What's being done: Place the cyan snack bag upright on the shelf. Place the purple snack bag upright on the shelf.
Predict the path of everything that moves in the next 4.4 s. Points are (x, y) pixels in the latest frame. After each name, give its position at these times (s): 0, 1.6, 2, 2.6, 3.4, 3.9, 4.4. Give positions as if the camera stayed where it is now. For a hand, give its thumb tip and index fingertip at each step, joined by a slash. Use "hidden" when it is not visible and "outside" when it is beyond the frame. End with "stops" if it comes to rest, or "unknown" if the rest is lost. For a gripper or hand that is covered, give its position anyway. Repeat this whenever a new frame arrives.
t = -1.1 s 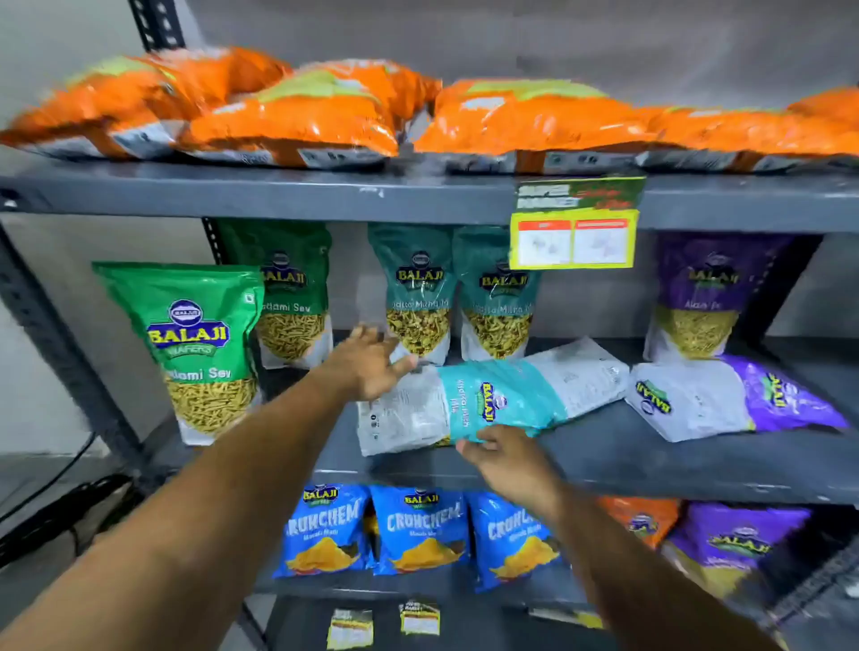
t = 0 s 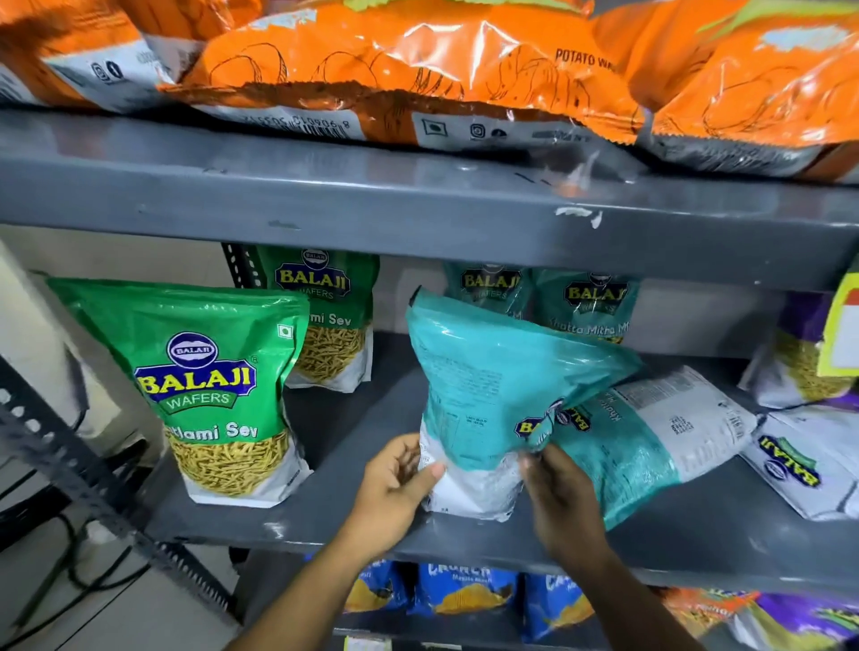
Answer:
cyan Balaji snack bag: (490, 409) (437, 421) stops
cyan Balaji snack bag: (644, 436) hidden (625, 449) (687, 401) (718, 421) (658, 415) (678, 418)

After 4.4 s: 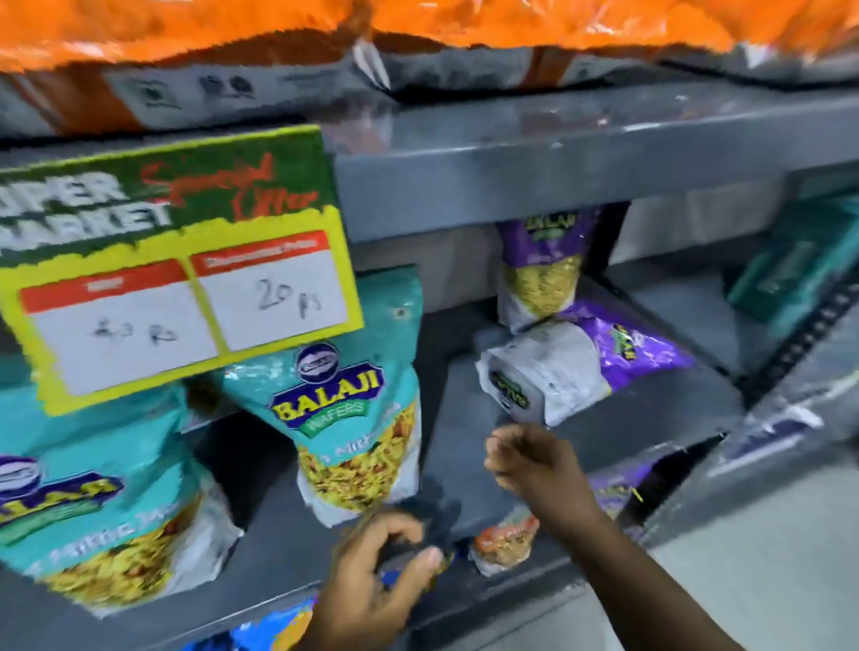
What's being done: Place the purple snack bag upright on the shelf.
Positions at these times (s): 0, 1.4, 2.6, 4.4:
purple Balaji snack bag: (577, 365) (617, 307) (616, 313) (665, 316)
left hand: (436, 552)/(426, 531) (614, 402)/(578, 360) (626, 398)/(572, 354) (407, 517)/(324, 516)
right hand: (483, 447)/(491, 443) (636, 350)/(628, 318) (648, 384)/(626, 351) (610, 466)/(593, 457)

